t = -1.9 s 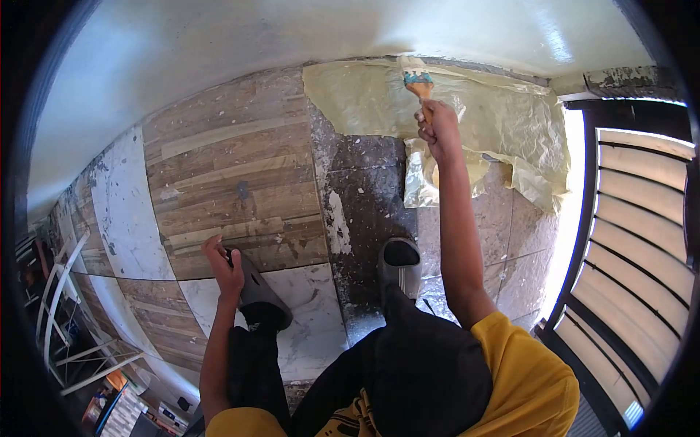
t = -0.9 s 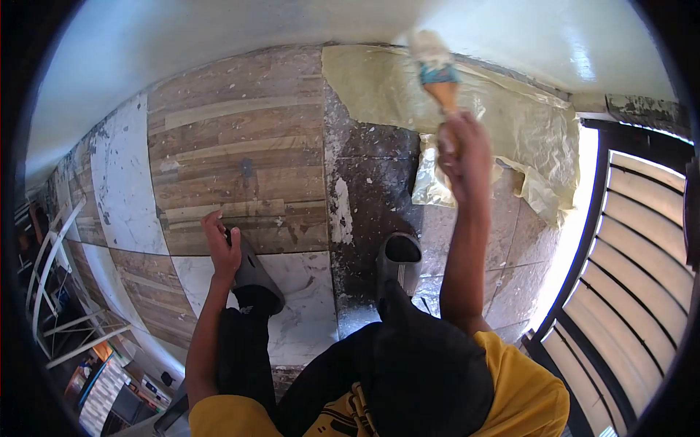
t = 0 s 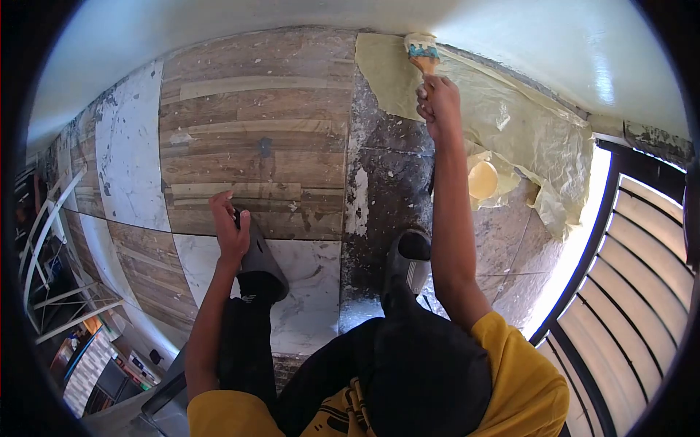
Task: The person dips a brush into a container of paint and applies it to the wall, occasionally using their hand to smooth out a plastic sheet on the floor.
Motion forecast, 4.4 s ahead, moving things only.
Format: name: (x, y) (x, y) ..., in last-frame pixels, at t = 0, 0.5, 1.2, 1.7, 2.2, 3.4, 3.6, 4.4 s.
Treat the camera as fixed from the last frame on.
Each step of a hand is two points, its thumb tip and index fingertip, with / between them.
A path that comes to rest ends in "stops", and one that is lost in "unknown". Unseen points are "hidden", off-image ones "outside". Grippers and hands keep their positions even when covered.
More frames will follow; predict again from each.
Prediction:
paintbrush with wooden handle and blue ferrule: (422, 54) (392, 40) outside (407, 63) outside outside outside outside
left hand: (244, 211)/(231, 192) (245, 211)/(232, 192) (247, 212)/(234, 194) (246, 213)/(232, 195) (216, 216)/(200, 194) (139, 279)/(125, 259) (110, 252)/(97, 231) (288, 228)/(290, 207)
right hand: (427, 73)/(425, 78) (394, 55)/(398, 60) (331, 14)/(336, 14) (408, 88)/(410, 91) (466, 18)/(465, 19) outside outside (407, 21)/(451, 5)

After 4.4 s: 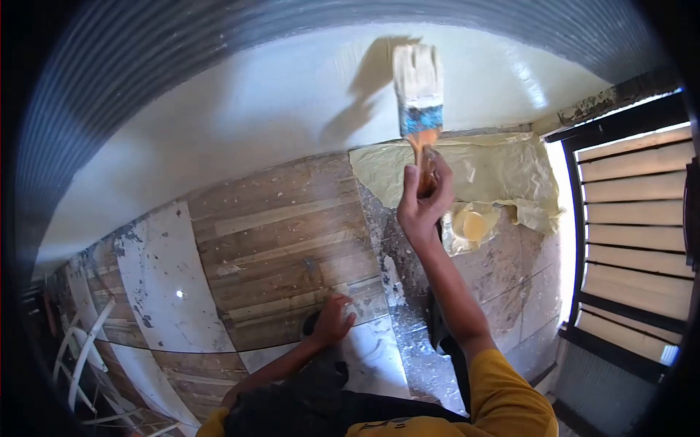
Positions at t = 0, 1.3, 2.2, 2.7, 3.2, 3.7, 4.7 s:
paintbrush with wooden handle and blue ferrule: (421, 118) (390, 123) (367, 162) (397, 107) (367, 154) (364, 159) (358, 158)
right hand: (412, 168)/(432, 150) (395, 181)/(401, 159) (376, 186)/(379, 179) (400, 157)/(406, 141) (373, 177)/(375, 171) (373, 202)/(387, 186) (362, 182)/(371, 174)

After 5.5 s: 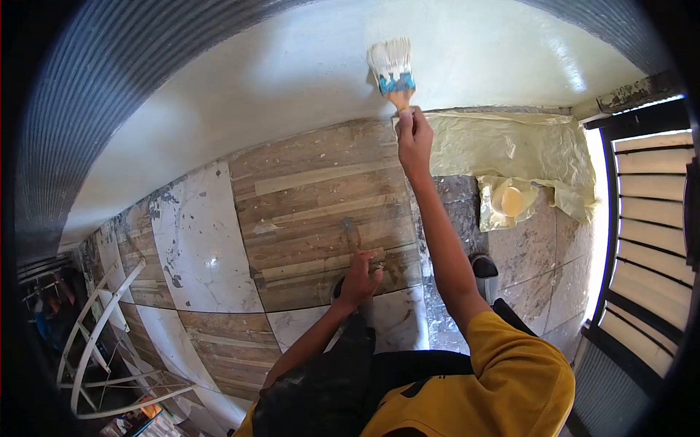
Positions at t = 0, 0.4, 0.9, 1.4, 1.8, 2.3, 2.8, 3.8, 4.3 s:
paintbrush with wooden handle and blue ferrule: (397, 84) (412, 137) (418, 67) (410, 119) (405, 62) (416, 133) (434, 118) (494, 211) (555, 226)
left hand: (379, 272)/(373, 255) (379, 272)/(373, 255) (371, 261)/(355, 239) (209, 234)/(199, 225) (382, 270)/(376, 253) (384, 273)/(379, 256) (386, 274)/(381, 256) (349, 178)/(362, 168) (462, 206)/(478, 197)
right hand: (405, 111)/(398, 120) (418, 160)/(415, 169) (421, 106)/(416, 107) (419, 141)/(416, 152) (415, 88)/(409, 109) (422, 156)/(420, 166) (438, 137)/(435, 147) (511, 232)/(513, 244) (562, 255)/(564, 248)

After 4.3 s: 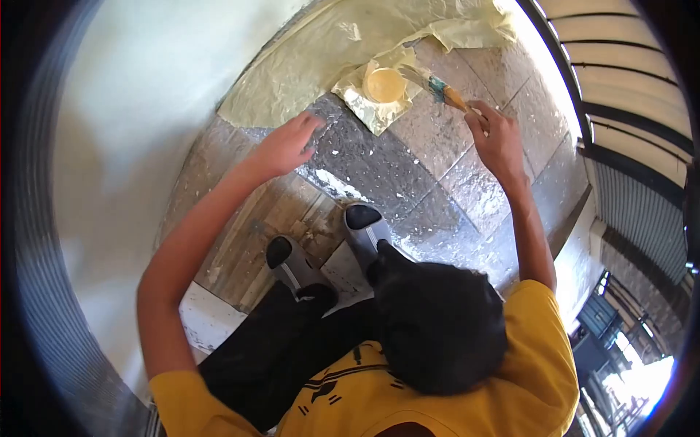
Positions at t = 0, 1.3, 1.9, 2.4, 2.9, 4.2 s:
paintbrush with wooden handle and blue ferrule: (439, 87) (406, 90) (417, 88) (423, 108) (401, 90) (163, 145)
left hand: (311, 148)/(321, 125) (379, 87)/(381, 81) (364, 82)/(368, 84) (289, 126)/(294, 116) (208, 292)/(210, 281) (205, 359)/(216, 347)
right hand: (471, 117)/(471, 106) (429, 98)/(415, 99) (449, 105)/(439, 98) (442, 132)/(438, 128) (419, 121)/(423, 102) (183, 156)/(187, 165)

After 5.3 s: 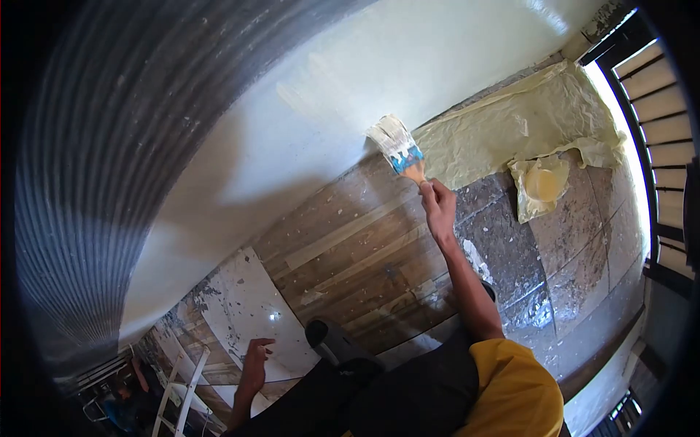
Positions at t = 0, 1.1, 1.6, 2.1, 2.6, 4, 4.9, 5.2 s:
paintbrush with wooden handle and blue ferrule: (407, 161) (381, 101) (418, 145) (374, 104) (417, 139) (347, 133) (349, 131) (373, 158)
right hand: (423, 183)/(421, 194) (406, 141)/(402, 158) (434, 175)/(432, 187) (403, 140)/(400, 158) (436, 174)/(432, 190) (376, 177)/(377, 195) (376, 182)/(374, 200) (390, 186)/(398, 201)

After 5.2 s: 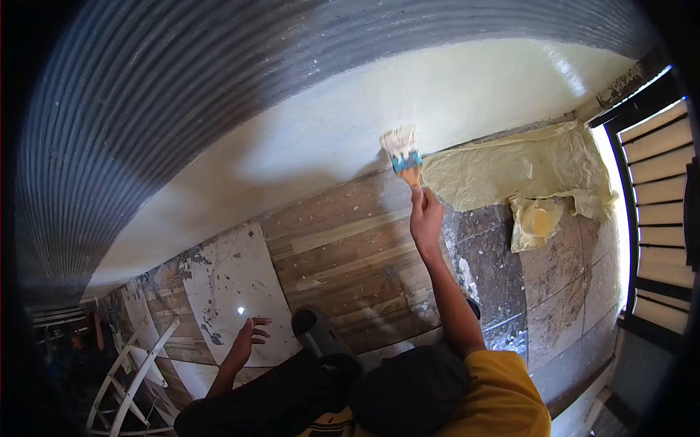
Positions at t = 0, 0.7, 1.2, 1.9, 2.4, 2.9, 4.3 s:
paintbrush with wooden handle and blue ferrule: (407, 162) (392, 157) (422, 143) (450, 133) (467, 172) (460, 154) (423, 174)
right hand: (417, 188)/(419, 204) (403, 185)/(404, 200) (434, 173)/(431, 188) (458, 158)/(453, 175) (477, 193)/(475, 210) (467, 171)/(466, 182) (435, 189)/(435, 202)

